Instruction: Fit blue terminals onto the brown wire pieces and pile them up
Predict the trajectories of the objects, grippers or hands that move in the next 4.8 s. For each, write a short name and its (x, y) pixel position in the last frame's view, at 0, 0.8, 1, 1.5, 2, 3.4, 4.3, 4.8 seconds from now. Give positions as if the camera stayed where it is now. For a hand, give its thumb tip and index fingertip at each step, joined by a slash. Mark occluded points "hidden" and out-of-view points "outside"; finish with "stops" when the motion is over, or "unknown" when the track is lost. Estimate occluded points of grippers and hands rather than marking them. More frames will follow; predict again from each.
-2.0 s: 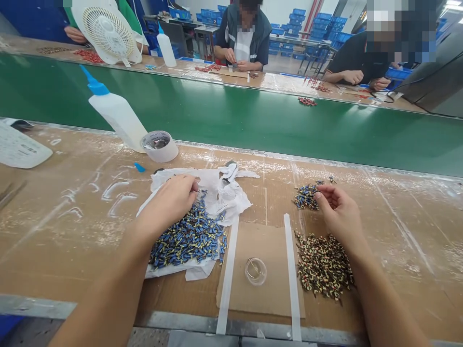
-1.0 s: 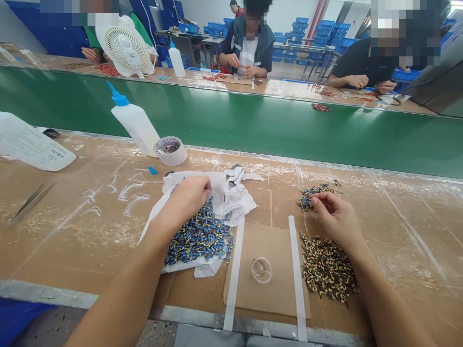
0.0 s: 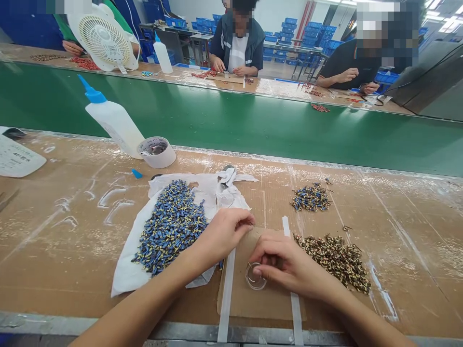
thin wooden glue stick: (254, 271) (259, 274) (259, 272) (278, 226) (273, 229) (261, 272) (253, 269) (253, 269)
small blue terminal: (246, 218) (256, 224) (260, 229) (266, 234) (267, 236) (262, 237) (265, 234) (263, 228)
small brown wire piece: hidden hidden hidden hidden hidden hidden (326, 218) (271, 230)
left hand: (249, 227)/(255, 231) (255, 227)/(258, 228) (259, 232)/(262, 232) (266, 240)/(268, 240) (266, 240)/(268, 240) (263, 242)/(269, 243) (263, 238)/(266, 240) (260, 232)/(267, 233)
right hand: (253, 274)/(254, 271) (260, 266)/(260, 269) (261, 264)/(266, 269) (287, 223)/(285, 223) (281, 226)/(279, 227) (266, 270)/(260, 273) (326, 219)/(326, 220) (275, 231)/(267, 227)

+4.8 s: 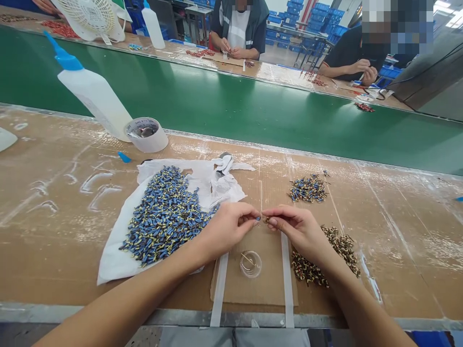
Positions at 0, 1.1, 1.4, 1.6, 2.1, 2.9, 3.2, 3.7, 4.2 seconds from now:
small blue terminal: (258, 218) (258, 220) (256, 224) (255, 224) (257, 222) (257, 221) (258, 224) (259, 225) (286, 195)
small brown wire piece: (267, 220) (262, 218) (261, 223) (259, 224) (261, 220) (262, 219) (262, 221) (263, 223) (291, 194)
left hand: (255, 222)/(262, 223) (254, 217)/(254, 224) (251, 222)/(250, 231) (249, 224)/(248, 232) (253, 223)/(255, 227) (252, 222)/(250, 232) (250, 225)/(250, 235) (247, 230)/(254, 238) (223, 189)/(226, 196)
right hand: (271, 221)/(262, 217) (263, 222)/(263, 224) (263, 226)/(266, 232) (262, 229)/(264, 234) (261, 223)/(264, 227) (262, 220)/(265, 227) (262, 223)/(266, 232) (263, 226)/(266, 234) (291, 198)/(293, 203)

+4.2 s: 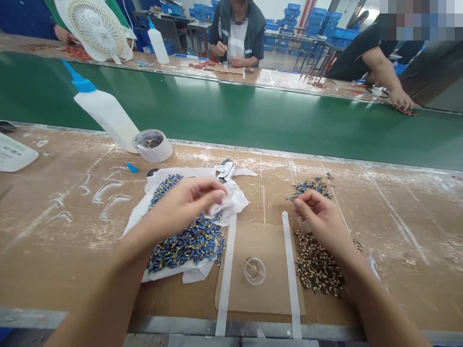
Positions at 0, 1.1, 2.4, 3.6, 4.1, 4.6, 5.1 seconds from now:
thin wooden glue stick: (250, 265) (250, 265) (250, 265) (250, 265) (255, 267) (259, 268) (263, 260)
small blue terminal: (289, 200) (307, 194) (297, 201) hidden hidden hidden hidden
small brown wire piece: (294, 199) (310, 193) (300, 199) hidden hidden hidden hidden
small blue terminal: hidden hidden (241, 209) (259, 229) (258, 227) (259, 227) (261, 231)
left hand: (225, 196)/(229, 202) (198, 195)/(193, 198) (239, 209)/(233, 224) (262, 232)/(260, 238) (257, 230)/(263, 235) (258, 230)/(262, 235) (258, 235)/(263, 239)
right hand: (294, 203)/(297, 208) (311, 196)/(310, 197) (302, 201)/(300, 204) (263, 229)/(261, 233) (251, 269)/(253, 266) (254, 262)/(257, 266) (268, 250)/(268, 251)

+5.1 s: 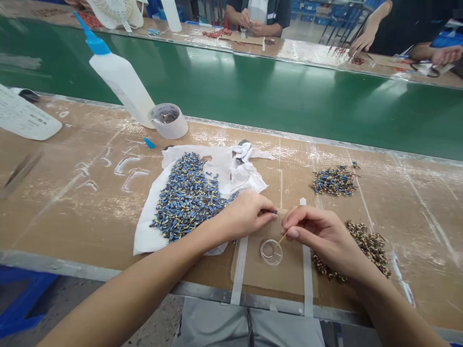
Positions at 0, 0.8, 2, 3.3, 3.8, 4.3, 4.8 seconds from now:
thin wooden glue stick: (280, 241) (288, 210) (286, 210) (267, 244) stops
small brown wire piece: hidden hidden hidden (314, 208) (291, 203) (287, 203) (285, 204)
left hand: (274, 217)/(278, 221) (280, 219)/(281, 223) (278, 218)/(286, 219) (277, 210)/(281, 210) (276, 208)/(288, 206) (276, 208)/(278, 212) (277, 208)/(274, 214)
right hand: (287, 231)/(286, 233) (297, 209)/(299, 207) (300, 210)/(301, 209) (316, 213)/(313, 213) (293, 207)/(289, 202) (289, 208)/(289, 207) (288, 210)/(287, 209)

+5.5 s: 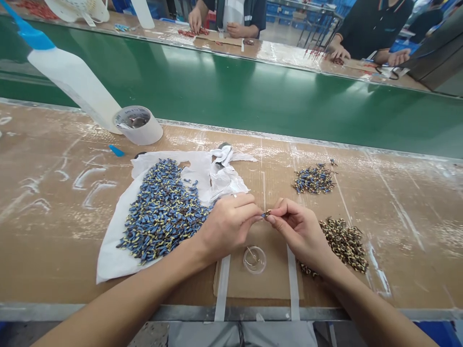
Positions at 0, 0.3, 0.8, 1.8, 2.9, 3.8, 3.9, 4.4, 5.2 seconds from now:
small blue terminal: (263, 215) (260, 216) (259, 212) (258, 216) (319, 176) (322, 176) (321, 176) (309, 182) hidden
small brown wire piece: (268, 212) (264, 214) (263, 208) (262, 213) (323, 172) (326, 172) (324, 172) (312, 178) hidden
left hand: (259, 214)/(260, 220) (256, 215)/(254, 225) (255, 212)/(256, 218) (250, 219)/(248, 228) (218, 229)/(217, 231) (204, 209)/(207, 215) (209, 221)/(217, 222) (211, 214)/(211, 221) (244, 220)/(253, 218)
right hand: (269, 217)/(273, 223) (266, 219)/(273, 225) (264, 214)/(268, 219) (262, 218)/(267, 224) (323, 176)/(323, 175) (329, 172)/(324, 174) (328, 173)/(322, 176) (315, 180)/(310, 183) (254, 223)/(253, 229)

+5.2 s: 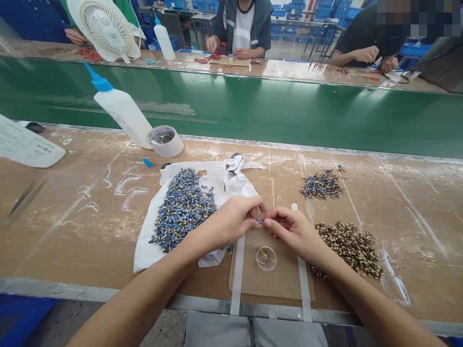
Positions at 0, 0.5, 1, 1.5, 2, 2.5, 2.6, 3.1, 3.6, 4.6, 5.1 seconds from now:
thin wooden glue stick: (263, 254) (263, 254) (263, 254) (263, 254) (268, 255) (271, 251) (276, 239) (278, 214) (276, 217) (267, 260) (267, 254)
small blue terminal: (260, 222) (267, 217) (266, 222) (266, 218) (263, 212) (264, 214) (265, 215) (270, 220) (269, 224) stops
left hand: (257, 220)/(265, 218) (266, 220)/(269, 218) (267, 222)/(272, 222) (264, 220)/(267, 221) (263, 217)/(265, 217) (265, 220)/(267, 220) (267, 222)/(267, 221) (272, 227)/(272, 227) (271, 228)/(272, 228) (265, 226)/(273, 229) (269, 228)/(269, 228)
right hand: (265, 223)/(264, 228) (269, 219)/(269, 221) (272, 221)/(268, 224) (271, 234)/(273, 243) (269, 248)/(272, 255) (275, 242)/(276, 246) (282, 230)/(281, 231) (287, 213)/(286, 211) (284, 216)/(283, 216) (272, 262)/(266, 266) (326, 224)/(325, 225)

